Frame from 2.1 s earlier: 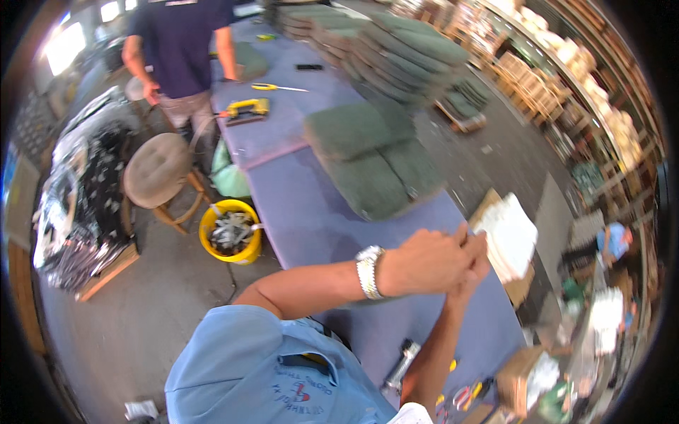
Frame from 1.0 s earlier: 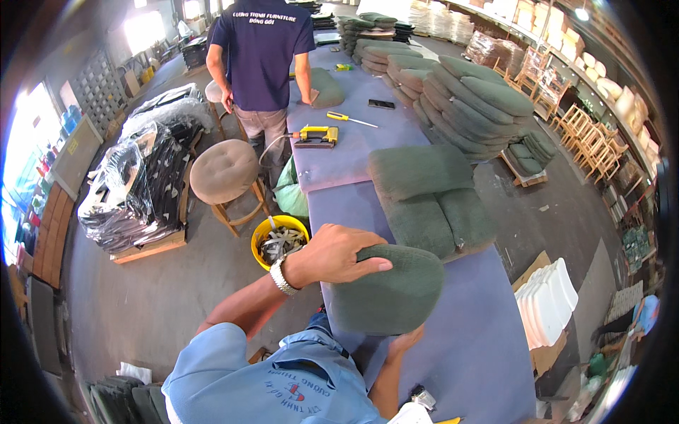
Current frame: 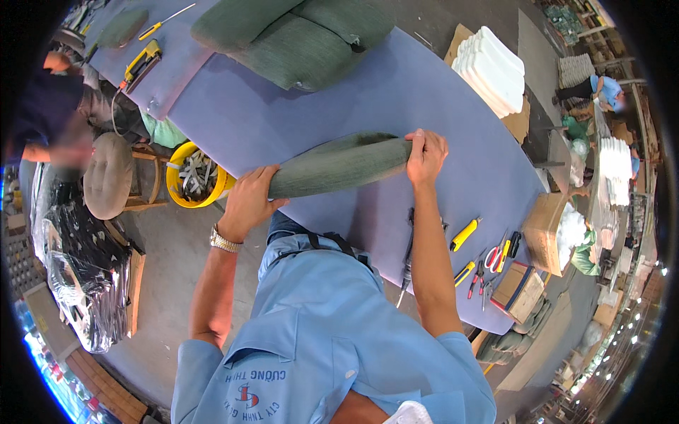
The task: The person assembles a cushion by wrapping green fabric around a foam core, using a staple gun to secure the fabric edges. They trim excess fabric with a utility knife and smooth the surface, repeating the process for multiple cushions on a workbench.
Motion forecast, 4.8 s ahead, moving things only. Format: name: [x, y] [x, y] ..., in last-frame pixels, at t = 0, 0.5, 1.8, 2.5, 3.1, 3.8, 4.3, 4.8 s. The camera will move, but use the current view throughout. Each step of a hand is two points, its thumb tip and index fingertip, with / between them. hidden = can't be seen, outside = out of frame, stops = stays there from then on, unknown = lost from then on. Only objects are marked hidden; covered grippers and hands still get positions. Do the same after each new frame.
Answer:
green fabric cushion: [339, 165] [318, 164] [376, 159] [370, 8] [322, 14] stops
left hand: [285, 202]/[279, 167] [363, 177]/[354, 151] [299, 154]/[293, 146] [229, 96]/[225, 76] [174, 87]/[173, 81] [178, 90]/[177, 80] [177, 86]/[176, 79] [177, 83]/[177, 77]
right hand: [417, 132]/[407, 140] [415, 126]/[405, 131] [438, 192]/[430, 183] [390, 36]/[411, 38] [357, 11]/[367, 8] outside unknown

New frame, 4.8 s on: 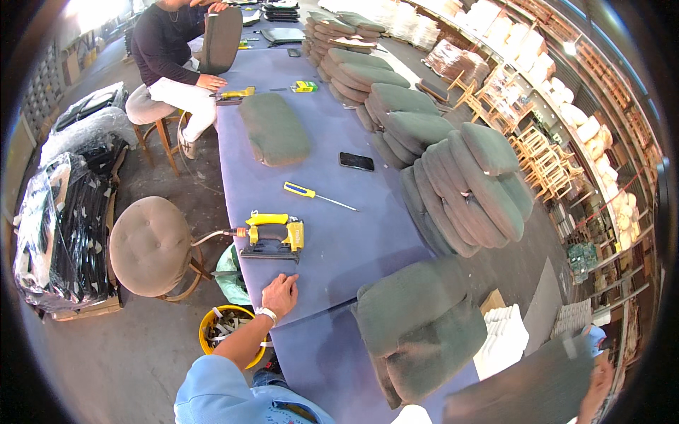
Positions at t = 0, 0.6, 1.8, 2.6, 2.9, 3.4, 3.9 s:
green fabric cushion: [525, 387] outside outside outside outside outside outside
left hand: [293, 286]/[296, 278] [372, 355]/[377, 336] outside outside outside outside outside
right hand: [602, 372]/[602, 361] outside outside outside outside outside outside

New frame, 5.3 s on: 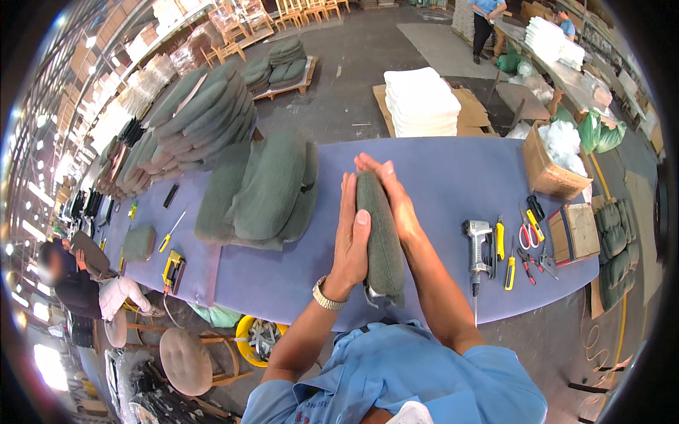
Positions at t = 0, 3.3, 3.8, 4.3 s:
green fabric cushion: [380, 235] [395, 232] [412, 231] [417, 231]
right hand: [386, 165]/[362, 158] [412, 251]/[395, 237] [408, 249]/[400, 241] [407, 246]/[398, 239]

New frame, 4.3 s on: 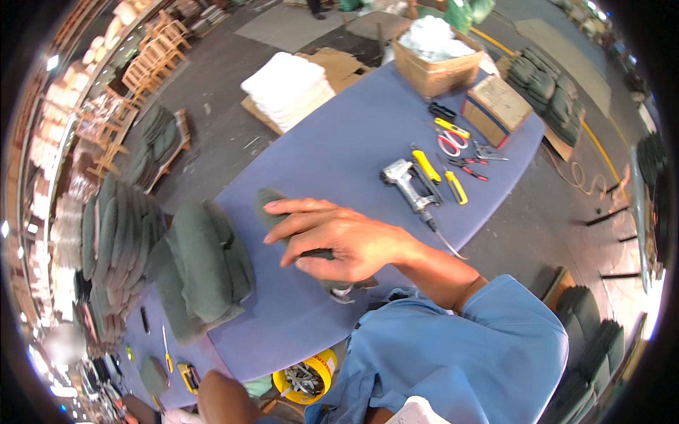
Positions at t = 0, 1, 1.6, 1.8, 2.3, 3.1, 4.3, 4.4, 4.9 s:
green fabric cushion: [308, 246] [344, 237] [315, 279] [291, 276] [264, 283] [308, 210] [367, 284] [358, 284] [353, 279]
right hand: [306, 268]/[296, 265] [329, 252]/[318, 255] [343, 261]/[300, 256] [305, 261]/[270, 240] [294, 311]/[283, 267] [337, 223]/[343, 227] [356, 333]/[347, 339] [350, 353]/[344, 350] [375, 312]/[368, 305]

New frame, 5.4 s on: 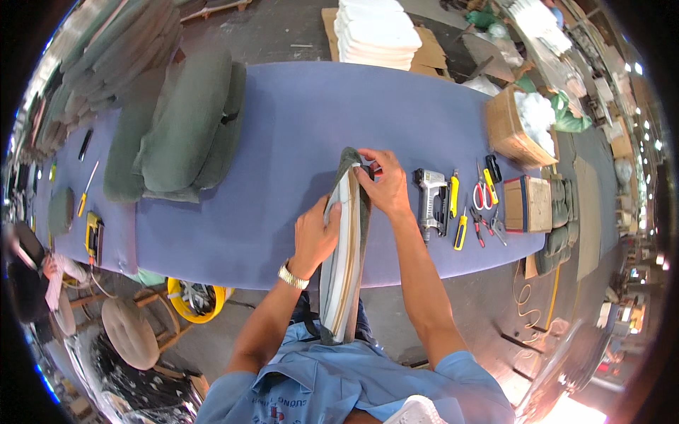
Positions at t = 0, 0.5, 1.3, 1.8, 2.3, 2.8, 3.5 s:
green fabric cushion: [345, 249] [386, 231] [359, 205] [360, 174] [353, 161] [350, 154] [366, 170]
left hand: [335, 204]/[334, 203] [385, 163]/[386, 156] [330, 124]/[343, 124] [325, 135]/[346, 135] [315, 130]/[343, 139] [320, 138]/[344, 159] [375, 123]/[377, 108]
right hand: [361, 170]/[361, 153] [400, 149]/[396, 151] [354, 114]/[348, 120] [363, 124]/[362, 132] [361, 121]/[361, 130] [359, 135]/[362, 145] [385, 138]/[387, 143]

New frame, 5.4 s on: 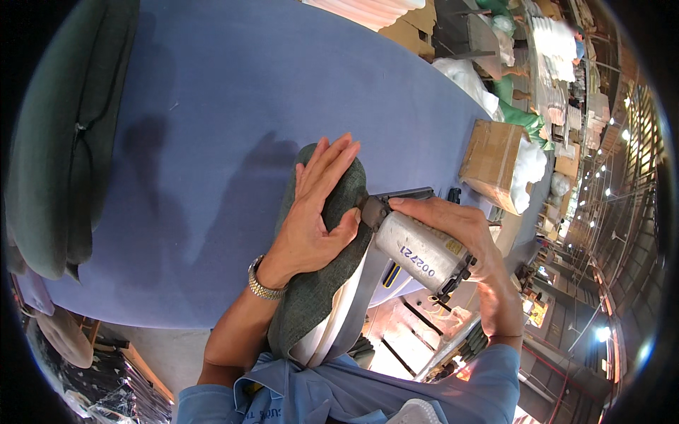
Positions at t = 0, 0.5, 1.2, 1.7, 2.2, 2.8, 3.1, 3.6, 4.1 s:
green fabric cushion: hidden [325, 254] [320, 257] [315, 257] [315, 260] [313, 254] [306, 247] [307, 257] [323, 294]
silver pneumatic staple gun: [414, 244] [414, 237] [414, 234] [408, 216] [400, 211] [399, 208] [389, 212] [384, 203] [407, 242]
right hand: [408, 271]/[396, 196] [411, 251]/[391, 191] [410, 241]/[390, 196] [400, 254]/[378, 169] [402, 240]/[371, 168] [395, 226]/[365, 160] [391, 208]/[355, 162] [384, 228]/[355, 156] [380, 236]/[400, 200]

